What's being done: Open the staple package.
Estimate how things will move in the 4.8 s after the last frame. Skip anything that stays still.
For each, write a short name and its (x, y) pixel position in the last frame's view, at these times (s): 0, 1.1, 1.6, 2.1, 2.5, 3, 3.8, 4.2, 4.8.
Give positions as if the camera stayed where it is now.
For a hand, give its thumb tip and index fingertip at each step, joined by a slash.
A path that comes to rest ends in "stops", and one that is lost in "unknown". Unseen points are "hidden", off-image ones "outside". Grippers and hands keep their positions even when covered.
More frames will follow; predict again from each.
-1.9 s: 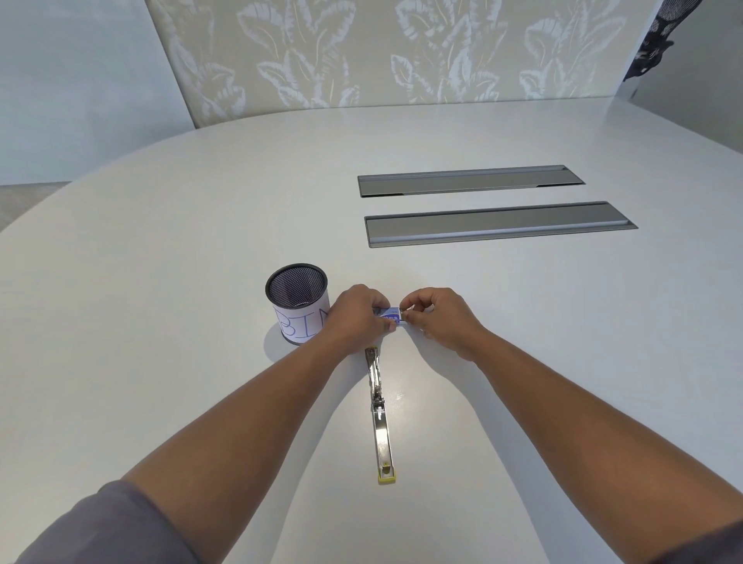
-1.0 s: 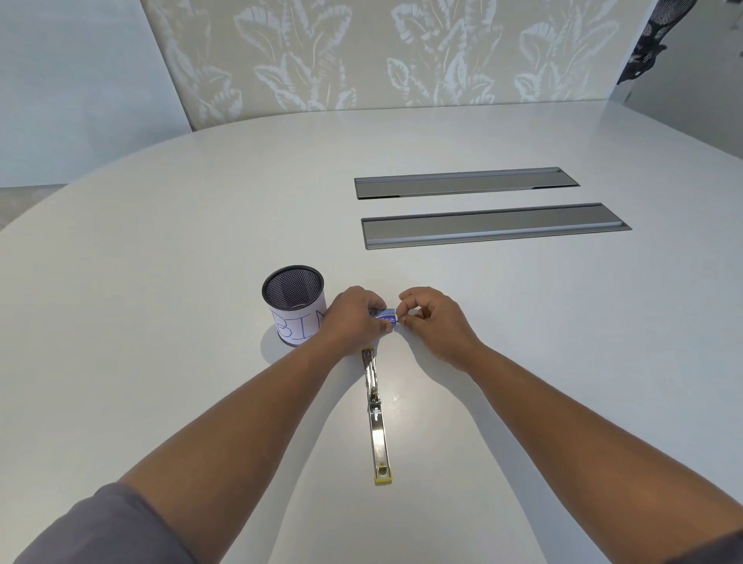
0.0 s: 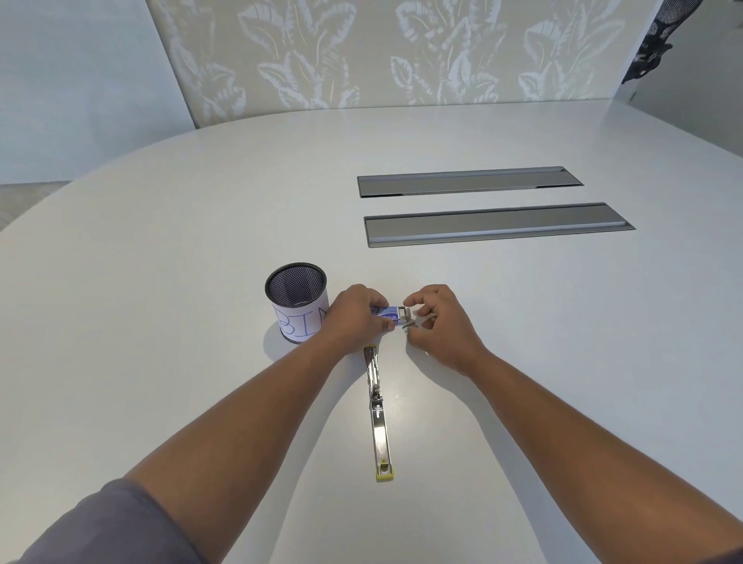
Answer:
right hand: (413, 332)/(404, 309) (408, 319)/(404, 313) stops

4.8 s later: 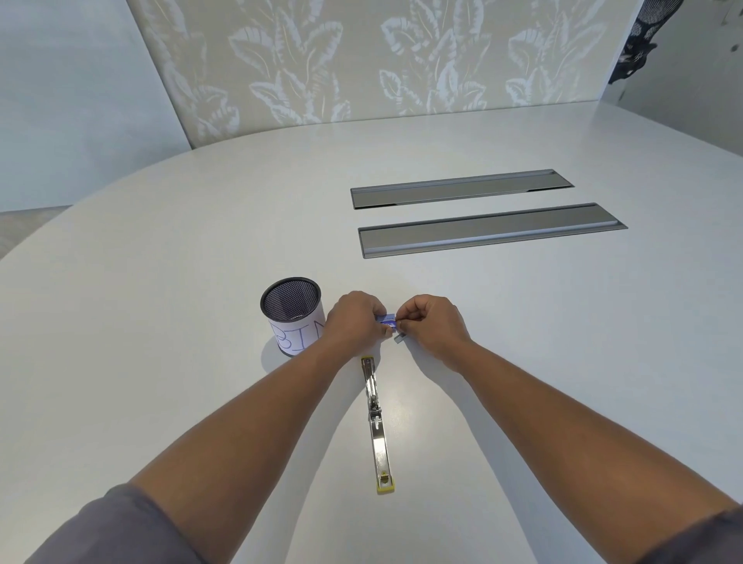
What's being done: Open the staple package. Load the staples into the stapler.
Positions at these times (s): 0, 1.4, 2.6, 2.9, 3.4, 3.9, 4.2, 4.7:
strip of staples: (399, 338) (399, 338) (381, 378) (371, 403) stops
left hand: (390, 330)/(383, 319) (392, 331)/(380, 304) (366, 353)/(370, 349) (367, 360)/(371, 357) (371, 373)/(374, 374) (368, 377)/(372, 376) (364, 372)/(368, 374) (365, 378)/(368, 377)
right hand: (403, 329)/(398, 323) (410, 338)/(401, 331) (391, 377)/(381, 377) (373, 403)/(374, 398) (374, 405)/(369, 404) (373, 406)/(371, 401) stops

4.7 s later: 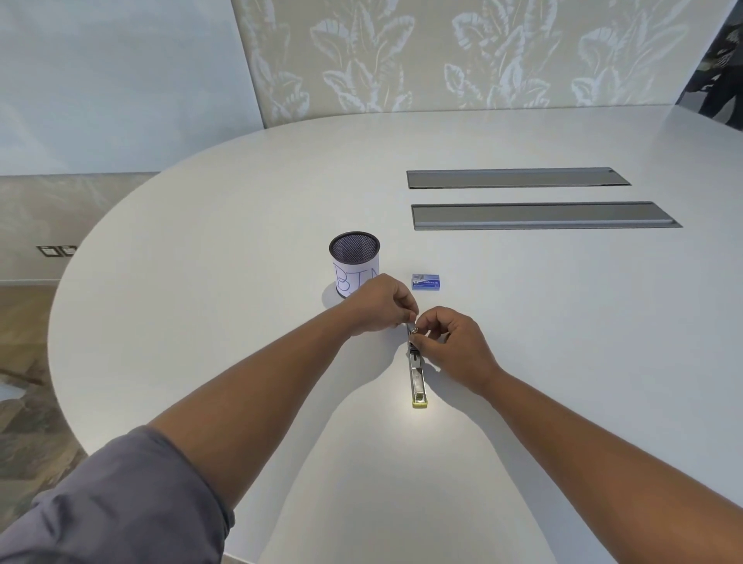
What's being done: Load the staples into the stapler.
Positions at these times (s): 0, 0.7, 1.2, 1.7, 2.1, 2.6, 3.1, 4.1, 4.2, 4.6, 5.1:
left hand: (410, 320)/(413, 319) (413, 319)/(415, 319) (414, 327)/(416, 324) (412, 329)/(415, 327) (410, 336)/(409, 310) (404, 329)/(408, 311) (401, 319)/(404, 313) stops

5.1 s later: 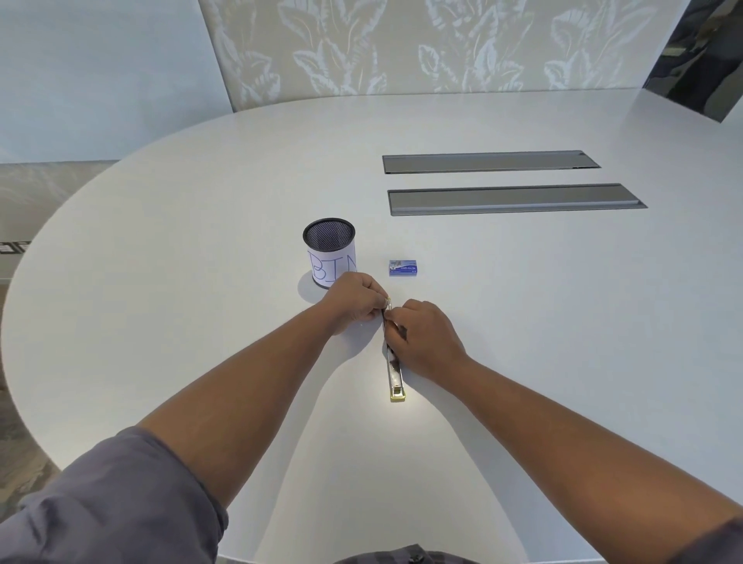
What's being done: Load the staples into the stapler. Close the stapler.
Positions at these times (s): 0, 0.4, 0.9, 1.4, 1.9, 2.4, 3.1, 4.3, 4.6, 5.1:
metal stapler with yellow tips: (391, 354) (396, 349) (394, 350) (394, 350) (394, 351) (394, 353) (395, 352) (398, 342) (393, 328) (390, 307)
left hand: (382, 306)/(384, 304) (383, 307)/(385, 304) (383, 309)/(386, 305) (383, 308)/(386, 304) (382, 308)/(386, 306) (383, 307)/(386, 305) (386, 303)/(385, 303) (391, 306)/(382, 294) (381, 300)/(373, 288) (385, 301)/(379, 288)
right hand: (393, 322)/(395, 330) (396, 319)/(389, 322) (395, 317)/(389, 319) (395, 317)/(390, 318) (397, 323)/(389, 323) (393, 322)/(391, 330) (384, 324)/(390, 291) (386, 323)/(398, 299) (392, 348)/(399, 307) (398, 306)/(399, 294)

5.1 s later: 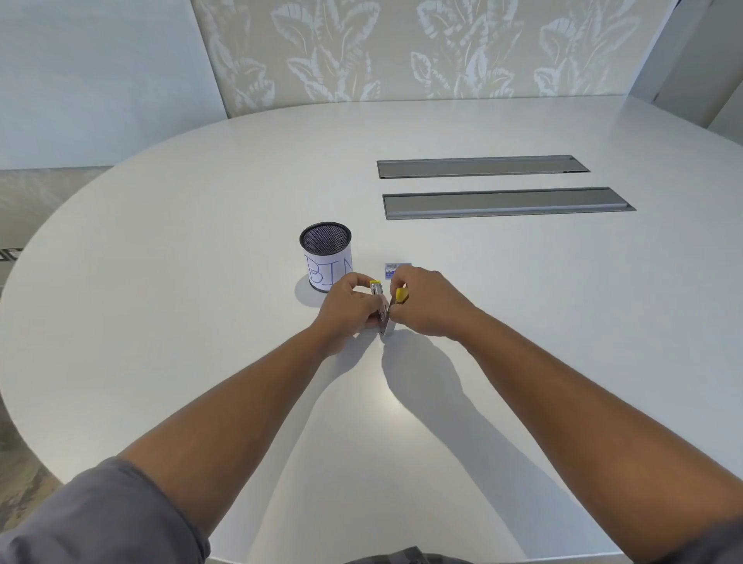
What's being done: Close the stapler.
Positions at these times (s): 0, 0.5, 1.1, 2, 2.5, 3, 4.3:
left hand: (381, 304)/(375, 290) (376, 304)/(377, 293) (375, 281)/(371, 297) (369, 282)/(363, 303) (370, 278)/(359, 303) (368, 278)/(359, 303) (377, 324)/(376, 300)
right hand: (395, 308)/(395, 296) (372, 304)/(373, 290) (367, 326)/(391, 322) (368, 318)/(394, 320) (367, 318)/(392, 320) (368, 317)/(393, 320) (385, 319)/(386, 308)

